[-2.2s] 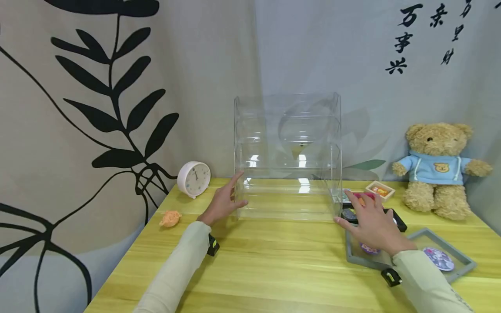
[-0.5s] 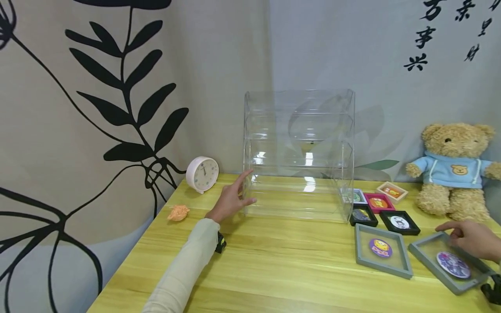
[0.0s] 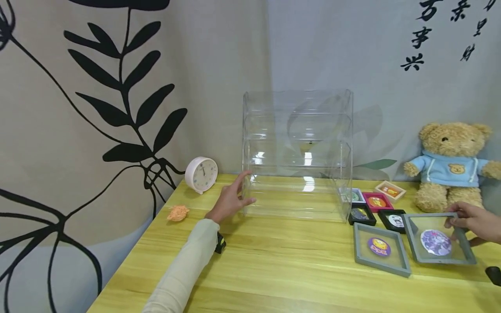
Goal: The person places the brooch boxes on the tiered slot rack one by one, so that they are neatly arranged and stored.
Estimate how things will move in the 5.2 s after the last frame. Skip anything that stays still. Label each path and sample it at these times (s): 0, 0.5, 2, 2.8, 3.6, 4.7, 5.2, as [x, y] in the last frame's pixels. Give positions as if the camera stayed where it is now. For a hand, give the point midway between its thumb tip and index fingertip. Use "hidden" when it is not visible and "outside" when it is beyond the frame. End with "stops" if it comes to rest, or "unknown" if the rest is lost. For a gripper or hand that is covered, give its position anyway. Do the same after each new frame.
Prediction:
gray brooch box with purple-white badge: hidden hidden [331, 83] [309, 98] [285, 95] stops

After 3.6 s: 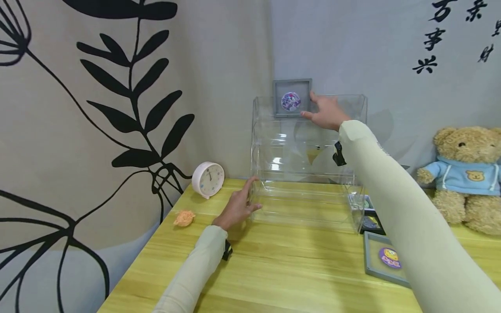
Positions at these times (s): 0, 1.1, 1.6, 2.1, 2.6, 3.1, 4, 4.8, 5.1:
gray brooch box with yellow-purple badge: [390, 259] [390, 259] [390, 259] [391, 256] [394, 249] [390, 233] [358, 117] [335, 86] [339, 86]
right hand: [302, 101] [372, 207] [392, 238] [388, 239] [392, 225] [403, 215] [369, 102] [343, 79] [349, 77]

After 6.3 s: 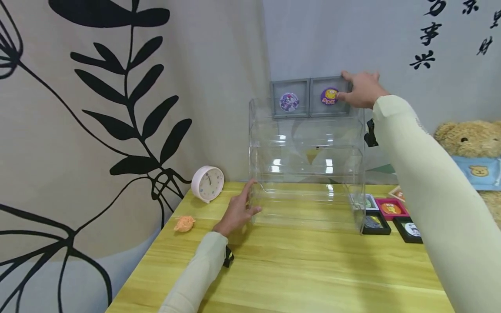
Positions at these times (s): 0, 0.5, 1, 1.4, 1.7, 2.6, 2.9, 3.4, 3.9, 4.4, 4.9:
black brooch box with white badge: [412, 230] [412, 230] [412, 230] [412, 230] [412, 230] [416, 228] [418, 221] [404, 211] [384, 199] [365, 187] [347, 171]
right hand: [337, 82] [352, 89] [387, 127] [399, 185] [407, 209] [415, 218] [414, 208] [406, 197] [389, 189] [370, 178] [350, 162]

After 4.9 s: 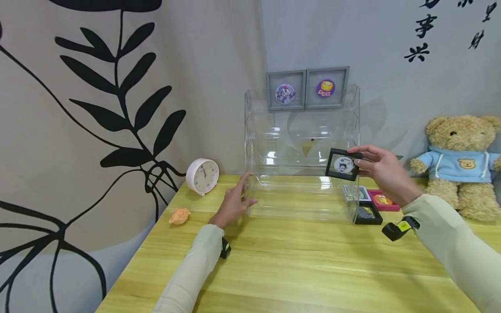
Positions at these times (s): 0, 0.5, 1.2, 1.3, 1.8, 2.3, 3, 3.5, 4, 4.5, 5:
black brooch box with white badge: [343, 164] [325, 152] [307, 120] [304, 116] [292, 122] [278, 124] [263, 125] stops
right hand: [346, 155] [326, 142] [308, 113] [304, 110] [289, 116] [278, 120] [274, 122] [321, 146] [358, 167] [366, 195] [363, 202]

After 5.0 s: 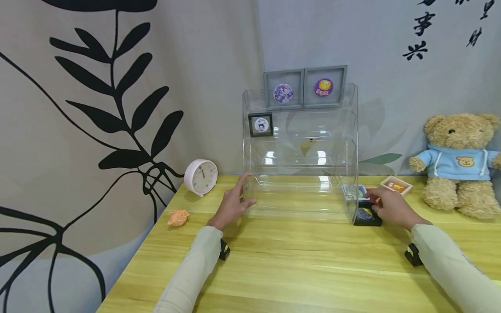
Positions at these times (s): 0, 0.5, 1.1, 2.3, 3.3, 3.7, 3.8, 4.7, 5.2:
black brooch box with blue-yellow badge: [366, 214] [369, 221] [375, 220] [338, 168] [308, 114] [298, 123] [296, 124] [285, 124] [285, 124]
right hand: [362, 202] [366, 212] [373, 207] [341, 155] [306, 106] [299, 115] [298, 115] [290, 119] [332, 124]

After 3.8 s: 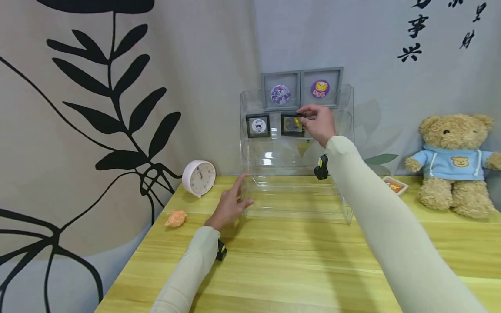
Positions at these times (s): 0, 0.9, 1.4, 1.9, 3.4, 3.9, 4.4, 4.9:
black brooch box with blue-yellow badge: [293, 124] [281, 124] stops
pink brooch box with orange badge: [376, 198] [376, 198] [376, 198] [376, 198] hidden [385, 202] [382, 196] [379, 176]
right hand: [294, 116] [287, 119] [328, 124] [365, 147] unknown

